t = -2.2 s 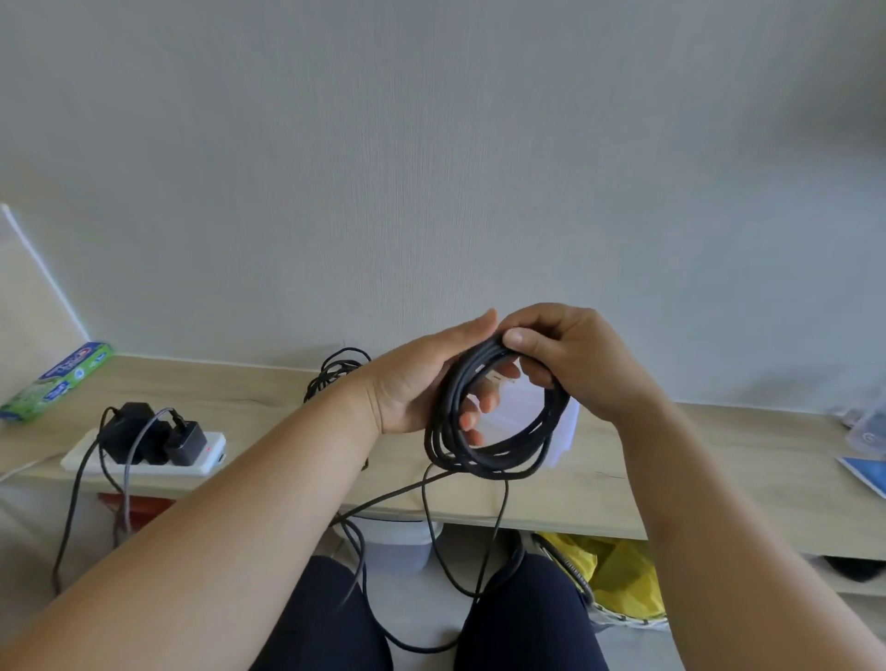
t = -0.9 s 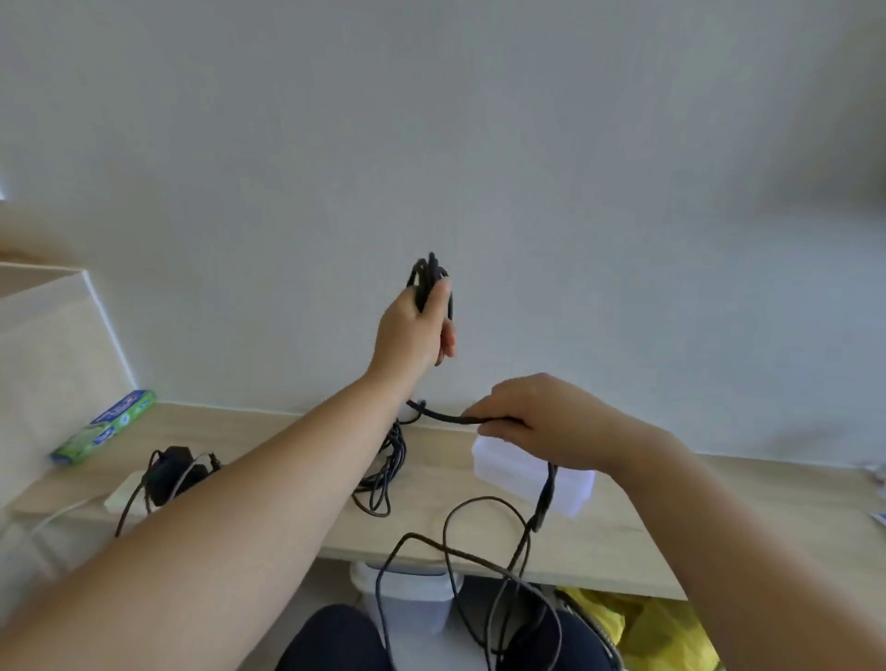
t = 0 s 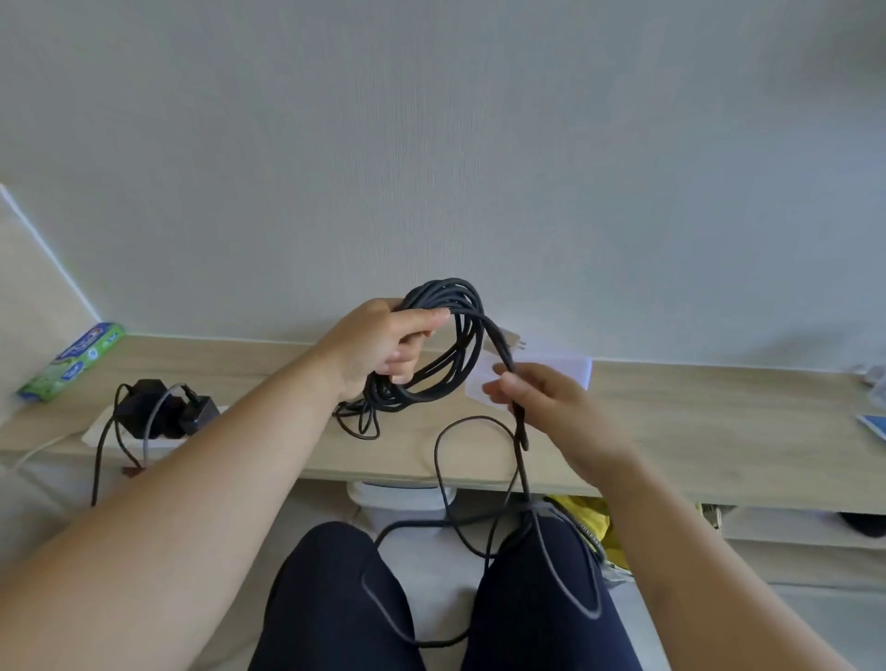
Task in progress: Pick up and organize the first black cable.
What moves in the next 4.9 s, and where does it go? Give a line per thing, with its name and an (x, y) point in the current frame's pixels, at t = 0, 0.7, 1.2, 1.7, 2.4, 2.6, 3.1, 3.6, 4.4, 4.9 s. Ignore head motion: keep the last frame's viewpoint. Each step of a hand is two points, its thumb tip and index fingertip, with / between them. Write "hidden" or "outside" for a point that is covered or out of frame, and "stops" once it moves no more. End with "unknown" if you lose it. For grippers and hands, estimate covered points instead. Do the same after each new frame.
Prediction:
long thick black cable: (440, 343) (429, 369) (444, 435) (460, 451) (432, 409) (429, 421) (456, 446) (476, 463) (476, 469) (476, 472)
left hand: (445, 314)/(421, 337) (460, 368)/(420, 386) (472, 386)/(442, 457) (493, 416)/(456, 463) (418, 358)/(430, 419) (410, 368)/(421, 424) (451, 404)/(456, 459) (463, 424)/(452, 463) (449, 426)/(439, 457) (449, 434)/(450, 460)
right hand: (499, 379)/(492, 376) (510, 389)/(501, 399) (511, 372)/(508, 382) (482, 378)/(469, 382) (515, 459)/(511, 419) (537, 407)/(531, 410) (471, 443)/(458, 412) (479, 466)/(494, 454) (478, 452)/(487, 444) (492, 453)/(491, 449)

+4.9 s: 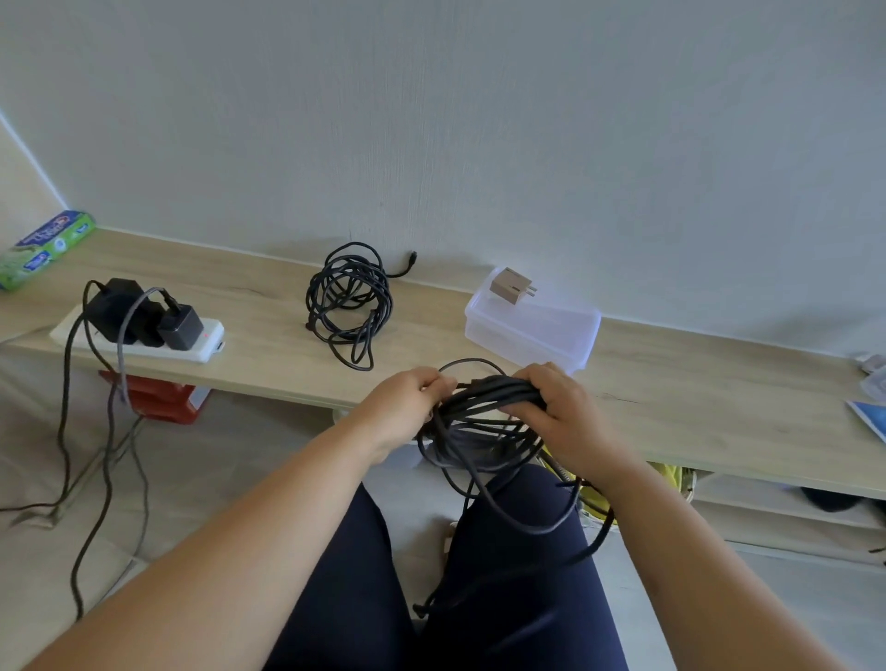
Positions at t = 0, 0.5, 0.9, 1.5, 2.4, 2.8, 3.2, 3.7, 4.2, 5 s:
long thick black cable: (480, 418) (494, 381) (493, 369) (521, 324) (518, 274) (501, 48) (395, 63) (525, 227) (534, 75) outside
left hand: (456, 376)/(453, 403) (467, 337)/(481, 311) (457, 328)/(473, 294) (427, 361)/(439, 370) (541, 208)/(514, 235) outside (412, 3)/(414, 81) (586, 165)/(533, 180) outside outside
right hand: (500, 400)/(501, 396) (510, 358)/(518, 364) (538, 340)/(536, 349) (562, 306)/(544, 334) (545, 173)/(550, 178) (486, 254)/(471, 259) (465, 262)/(442, 252) (531, 126)/(571, 83) (572, 43)/(585, 36) outside

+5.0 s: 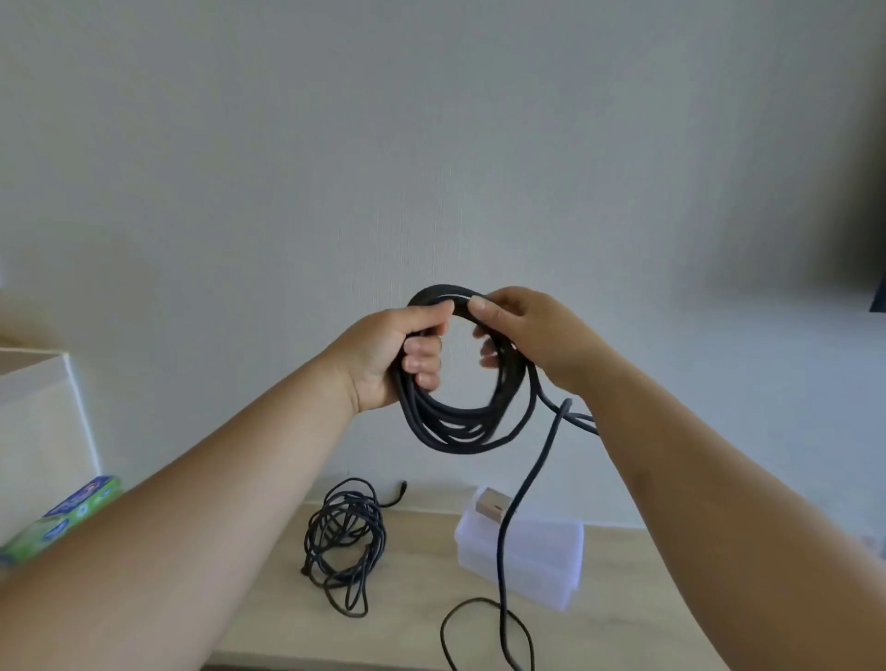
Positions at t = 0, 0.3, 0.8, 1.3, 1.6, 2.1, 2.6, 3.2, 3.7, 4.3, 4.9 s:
long thick black cable: (464, 369) (421, 379) (402, 411) (470, 351) (415, 365) (366, 411) (426, 294) (416, 291) (372, 343) (406, 389) (326, 371)
left hand: (457, 308)/(438, 330) (406, 322)/(393, 345) (405, 326)/(387, 387) (428, 260)/(433, 314) (363, 302)/(375, 335) (342, 352)/(341, 388) (378, 210)/(384, 264) (385, 199)/(380, 251) (346, 250)/(336, 306) (370, 281)/(361, 336) (253, 284)/(289, 343)
right hand: (468, 297)/(469, 315) (473, 415)/(511, 420) (543, 377)/(540, 387) (496, 432)/(493, 426) (438, 532)/(424, 541) (573, 403)/(553, 409) (560, 334)/(557, 337) (618, 269)/(602, 292) (649, 309)/(610, 334) (512, 388)/(485, 379) (433, 516)/(420, 511)

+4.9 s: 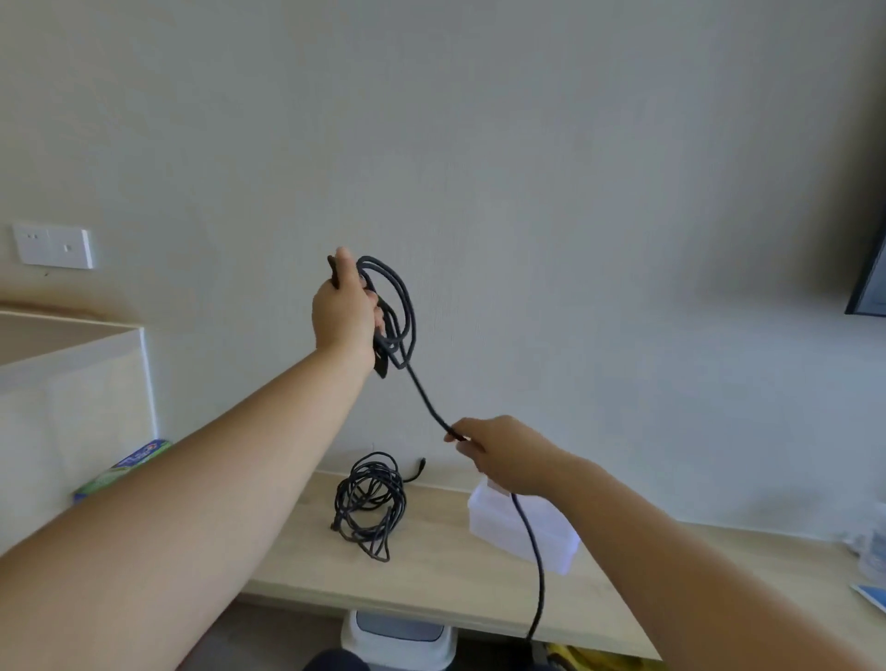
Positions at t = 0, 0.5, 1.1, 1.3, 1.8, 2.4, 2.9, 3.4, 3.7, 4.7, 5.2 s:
long thick black cable: (386, 315) (454, 417) (432, 426) (413, 441) (445, 339) (358, 361) (448, 454) (443, 455) (454, 445) (438, 391) (376, 349)
left hand: (342, 246)/(364, 290) (476, 343)/(461, 375) (460, 414)/(450, 400) (464, 432)/(444, 426) (426, 271)/(412, 296) (342, 298)/(347, 337) (481, 341)/(475, 399) (469, 434)/(460, 423) (467, 404)/(441, 416) (409, 321)/(420, 347) (322, 302)/(330, 319)
right hand: (458, 434)/(447, 435) (434, 389)/(482, 361) (477, 425)/(500, 418) (483, 385)/(495, 403) (489, 443)/(480, 447) (463, 474)/(449, 462) (438, 426)/(486, 397) (474, 424)/(493, 398) (463, 449)/(531, 365) (489, 428)/(477, 413) (498, 469)/(496, 476)

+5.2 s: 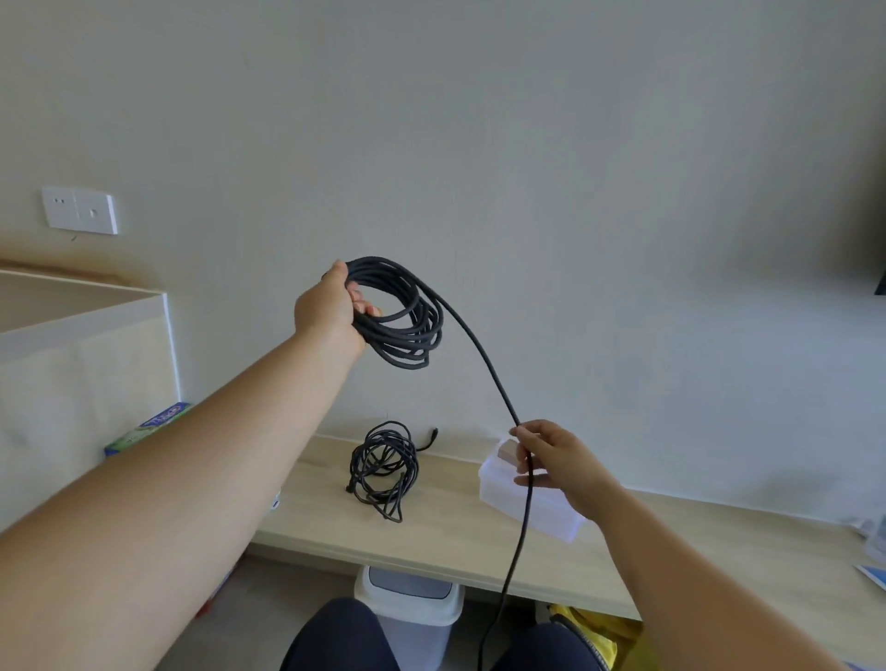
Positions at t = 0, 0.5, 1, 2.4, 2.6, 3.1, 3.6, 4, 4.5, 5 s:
long thick black cable: (397, 313) (333, 291) (371, 380) (478, 438) (460, 390) (438, 303) (386, 325) (488, 429) (504, 449) (495, 423)
left hand: (346, 265)/(354, 281) (281, 259)/(302, 279) (355, 319)/(366, 344) (497, 362)/(495, 388) (453, 320)/(466, 347) (385, 241)/(408, 268) (348, 264)/(360, 308) (485, 344)/(467, 376) (505, 390)/(515, 401) (478, 368)/(487, 379)
right hand: (513, 434)/(511, 441) (471, 388)/(461, 380) (552, 385)/(540, 384) (468, 345)/(486, 340) (522, 324)/(514, 326) (503, 439)/(500, 445) (436, 481)/(434, 469) (437, 375)/(466, 343) (511, 351)/(511, 354) (549, 375)/(515, 388)

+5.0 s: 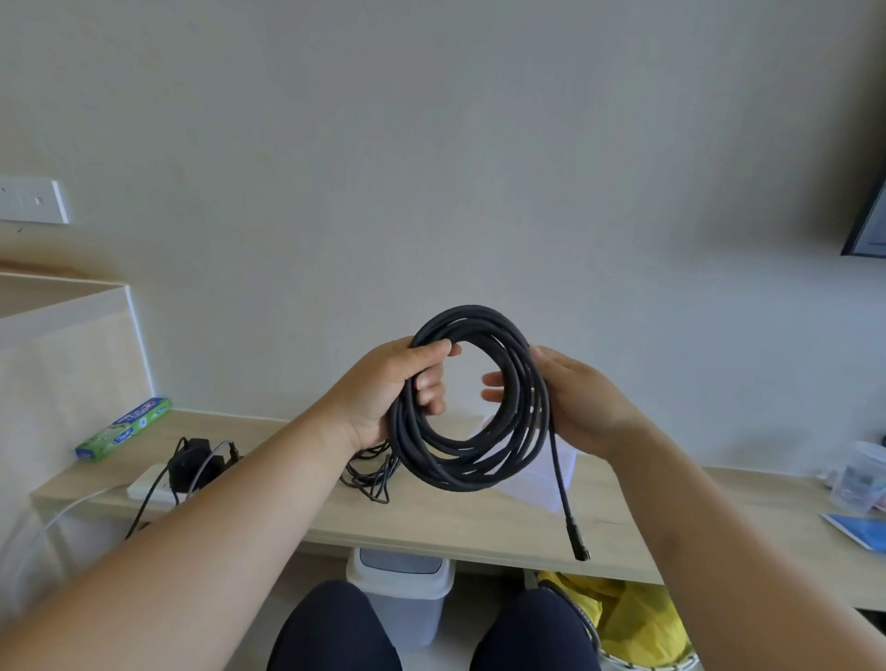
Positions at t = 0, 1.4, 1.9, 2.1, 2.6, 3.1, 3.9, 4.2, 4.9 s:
long thick black cable: (471, 398) (454, 436) (487, 412) (491, 407) (458, 402) (475, 394) (457, 405) (443, 400) (492, 436)
left hand: (450, 343)/(460, 355) (449, 381)/(438, 375) (463, 345)/(454, 356) (465, 346)/(463, 356) (431, 353)/(420, 358) (452, 356)/(433, 359) (440, 358)/(423, 363) (426, 354)/(407, 356) (487, 387)/(478, 392)
right hand: (524, 347)/(490, 362) (539, 379)/(536, 373) unknown

